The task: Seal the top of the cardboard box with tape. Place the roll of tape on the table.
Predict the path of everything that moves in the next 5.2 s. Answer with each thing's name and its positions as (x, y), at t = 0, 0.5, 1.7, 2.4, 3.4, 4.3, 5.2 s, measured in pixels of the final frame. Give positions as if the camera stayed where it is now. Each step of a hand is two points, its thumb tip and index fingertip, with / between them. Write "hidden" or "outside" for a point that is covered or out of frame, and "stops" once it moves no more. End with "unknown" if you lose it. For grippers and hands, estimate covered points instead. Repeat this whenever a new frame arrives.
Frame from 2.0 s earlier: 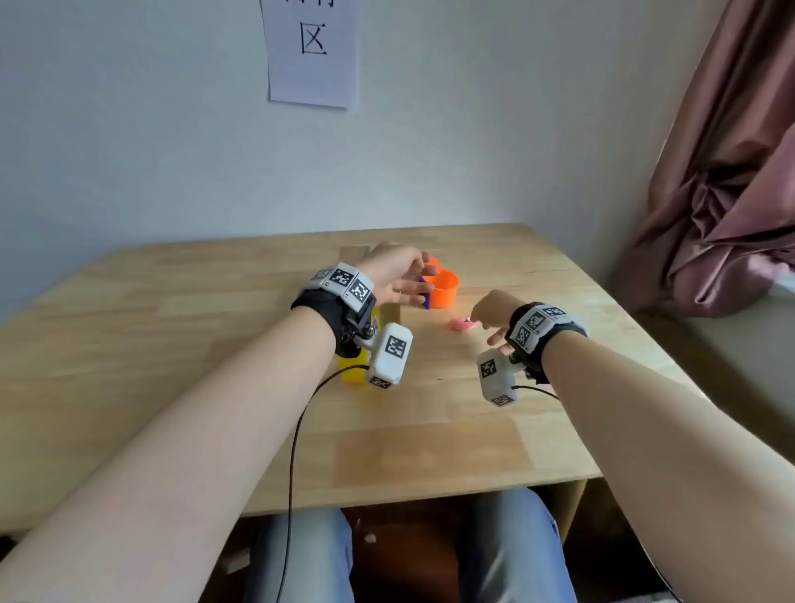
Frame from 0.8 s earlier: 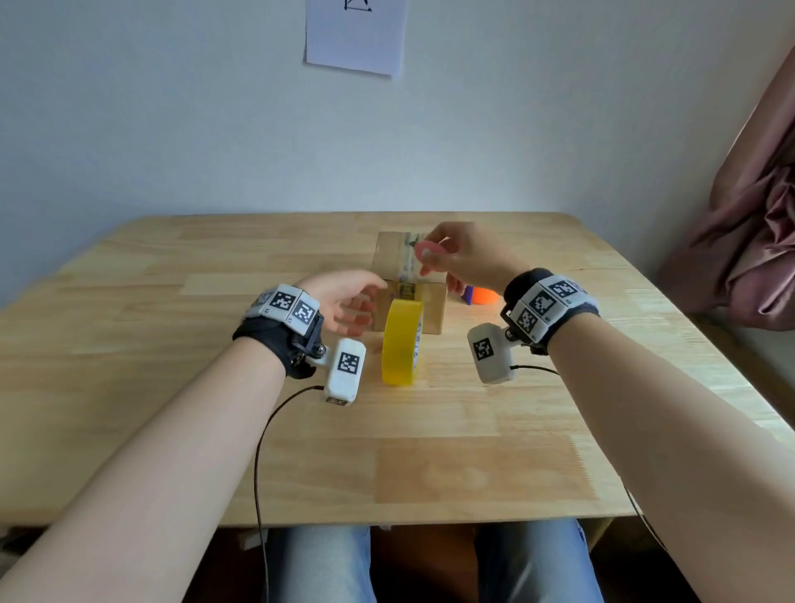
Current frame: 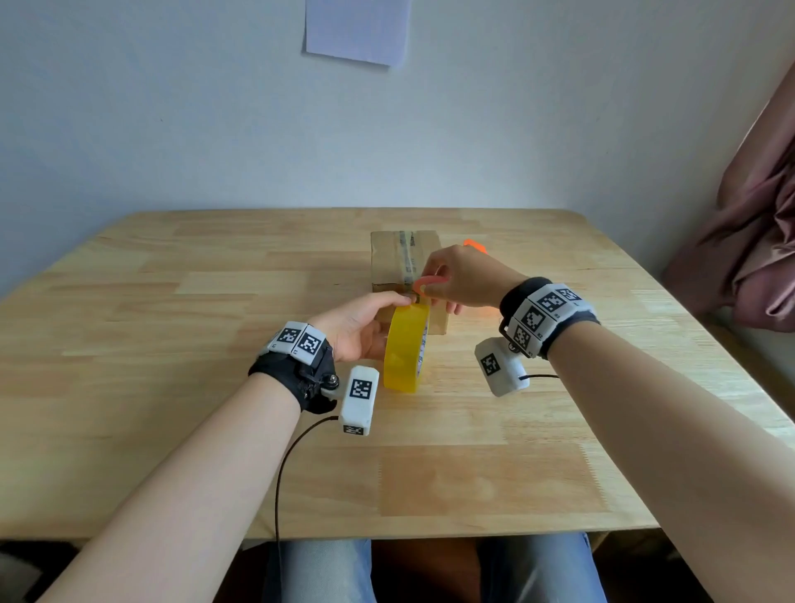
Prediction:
yellow tape roll: (406, 347) (407, 344) (408, 342) (414, 345) (545, 317) (570, 321) (570, 321)
small pink cutter: (429, 283) (425, 279) (417, 288) (476, 344) (465, 344) stops
left hand: (413, 303)/(417, 312) (410, 304)/(409, 308) (409, 303)/(412, 296) (408, 303)/(410, 287) (412, 289)/(407, 293) (410, 293)/(406, 295) (395, 289)/(385, 299)
right hand: (421, 285)/(425, 287) (416, 282)/(420, 284) (419, 289)/(418, 291) (462, 336)/(490, 345) (507, 301)/(533, 296) (410, 269)/(411, 271) (395, 289)/(419, 274)

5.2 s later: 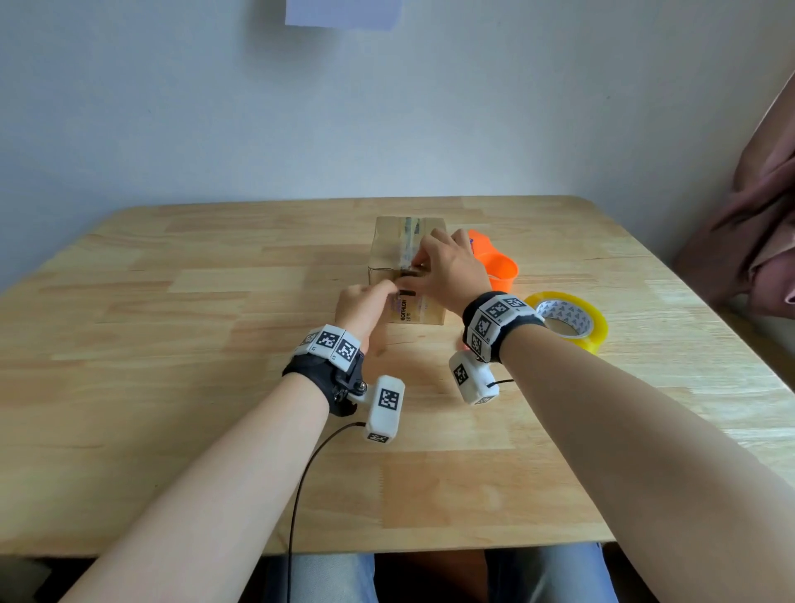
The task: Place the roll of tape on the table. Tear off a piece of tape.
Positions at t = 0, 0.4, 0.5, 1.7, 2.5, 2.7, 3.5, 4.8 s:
yellow tape roll: (565, 322) (565, 322) (565, 322) (565, 322) (565, 322) (565, 322) (565, 322) (436, 337)
small pink cutter: (463, 346) (463, 346) (463, 346) (463, 346) (473, 347) (474, 331) hidden (498, 352)
left hand: (395, 285)/(384, 296) (385, 255)/(360, 277) (386, 254)/(363, 279) (399, 283)/(368, 281) (413, 321)/(414, 320) (419, 322)/(421, 320) (444, 317)/(448, 317) (447, 304)/(444, 311)
right hand: (395, 285)/(420, 269) (402, 282)/(424, 269) (404, 285)/(425, 270) (455, 272)/(431, 239) (466, 347)/(485, 349) (478, 328)/(476, 332) (485, 330)/(493, 344) (436, 286)/(437, 285)

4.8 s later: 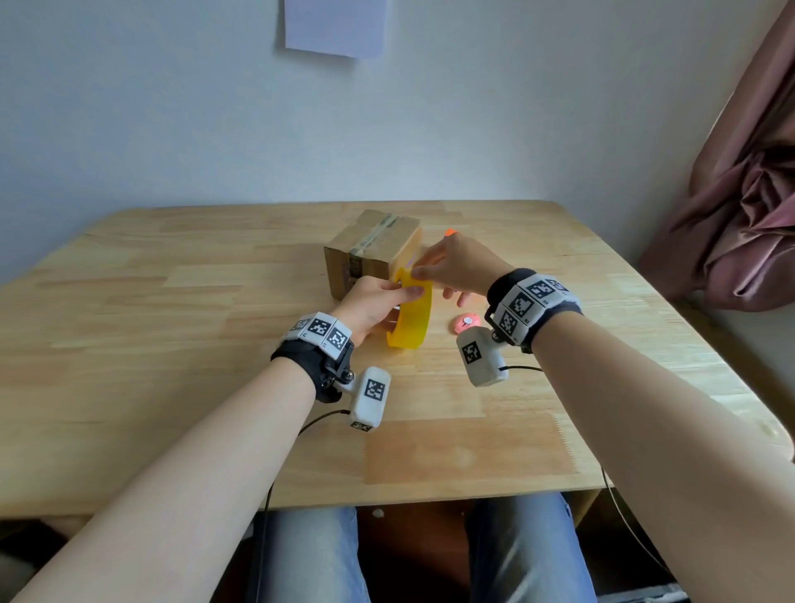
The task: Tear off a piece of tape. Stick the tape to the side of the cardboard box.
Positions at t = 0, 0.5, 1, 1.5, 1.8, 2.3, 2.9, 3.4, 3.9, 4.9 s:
left hand: (423, 289)/(421, 295) (424, 294)/(422, 293) (413, 314)/(416, 306) (424, 293)/(423, 295) (434, 284)/(426, 292) (434, 290)/(426, 295) (436, 291)/(426, 295) (431, 288)/(426, 295) (435, 289)/(428, 296) (428, 290)/(428, 296)
right hand: (414, 273)/(415, 273) (408, 272)/(409, 270) (389, 277)/(402, 284) (413, 272)/(417, 267) (420, 273)/(421, 272) (424, 277)/(419, 276) (423, 279)/(418, 278) (424, 273)/(423, 273) (422, 272)/(422, 272) (429, 266)/(431, 269)

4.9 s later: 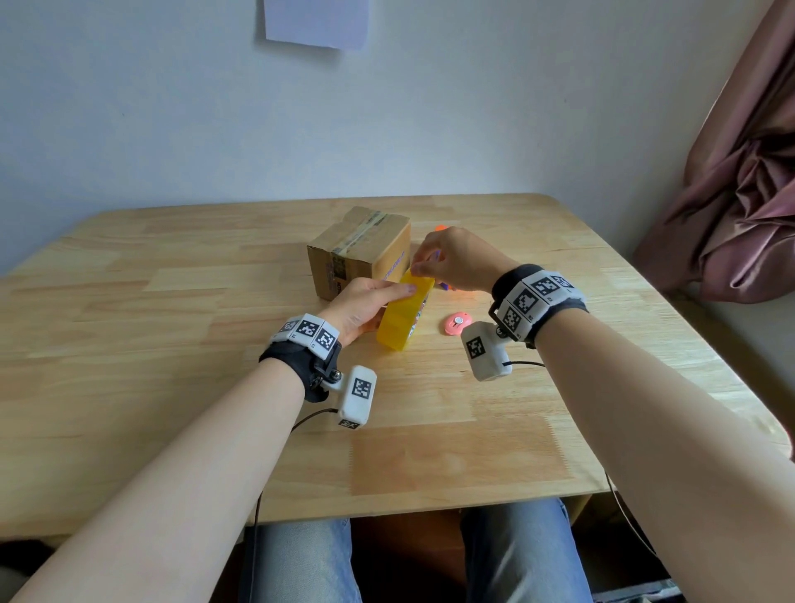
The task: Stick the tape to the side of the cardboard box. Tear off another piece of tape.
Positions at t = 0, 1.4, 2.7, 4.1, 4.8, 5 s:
left hand: (416, 290)/(417, 297) (416, 273)/(416, 288) (421, 268)/(418, 262) (426, 274)/(420, 267) (404, 253)/(406, 246) (415, 258)/(411, 246)
right hand: (416, 266)/(418, 269) (430, 255)/(419, 272) (419, 254)/(420, 259) (410, 246)/(410, 247) (418, 254)/(407, 195) (418, 254)/(404, 189)

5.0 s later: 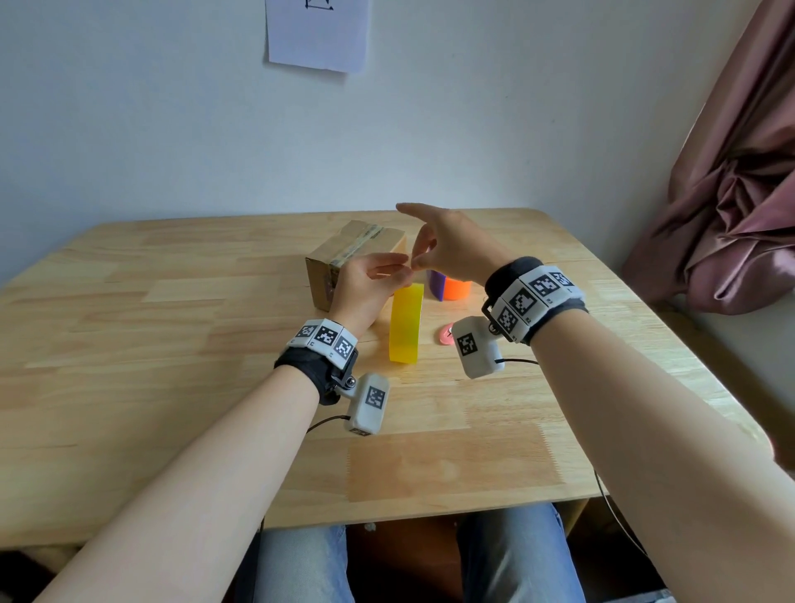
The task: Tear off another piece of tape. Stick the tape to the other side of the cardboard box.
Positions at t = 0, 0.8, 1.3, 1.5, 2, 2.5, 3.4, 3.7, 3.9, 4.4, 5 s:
left hand: (411, 269)/(407, 258) (403, 262)/(403, 261) (408, 259)/(412, 260) (407, 261)/(408, 261) (406, 260)/(408, 256) (388, 274)/(386, 267) (420, 295)/(410, 285) (421, 307)/(407, 290) (425, 313)/(413, 303) (425, 307)/(407, 300) (421, 316)/(411, 306)
right hand: (414, 265)/(400, 204) (416, 267)/(423, 259) (409, 270)/(409, 266) (407, 270)/(407, 268) (403, 269)/(409, 280) (414, 255)/(415, 268) (407, 283)/(411, 266) (415, 275)/(416, 262) (417, 280)/(420, 268) (419, 280)/(429, 271) (405, 289)/(427, 304)

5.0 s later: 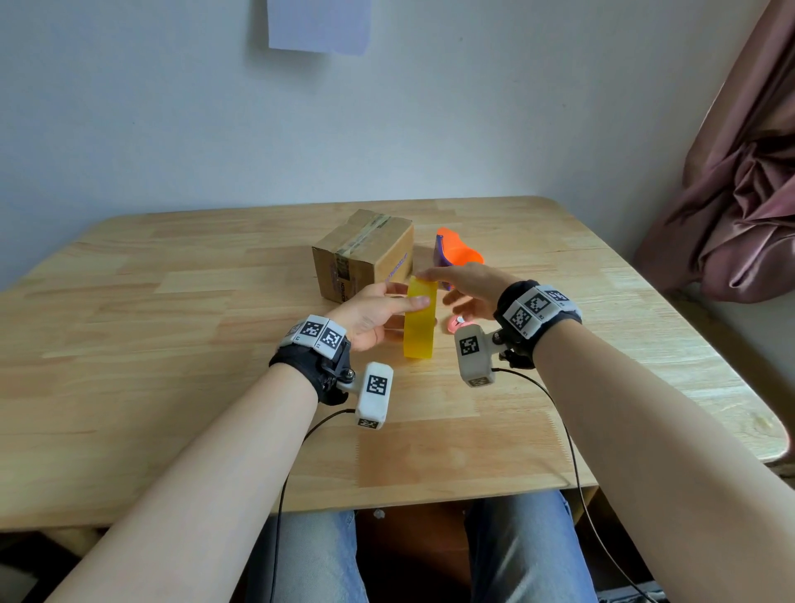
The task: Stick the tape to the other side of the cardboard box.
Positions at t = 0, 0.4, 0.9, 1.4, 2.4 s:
yellow tape roll: (420, 318) (437, 292) (517, 295) (504, 309) (531, 289)
brown cardboard box: (363, 254) (363, 254) (363, 254) (382, 256) (371, 263)
left hand: (429, 304)/(418, 295) (443, 296)/(431, 272) (435, 249)/(440, 237) (371, 222)/(381, 210) (373, 256)/(371, 256)
right hand: (413, 278)/(435, 292) (432, 259)/(431, 271) (490, 285)/(504, 266) (477, 285)/(488, 278) (457, 315)/(460, 318)

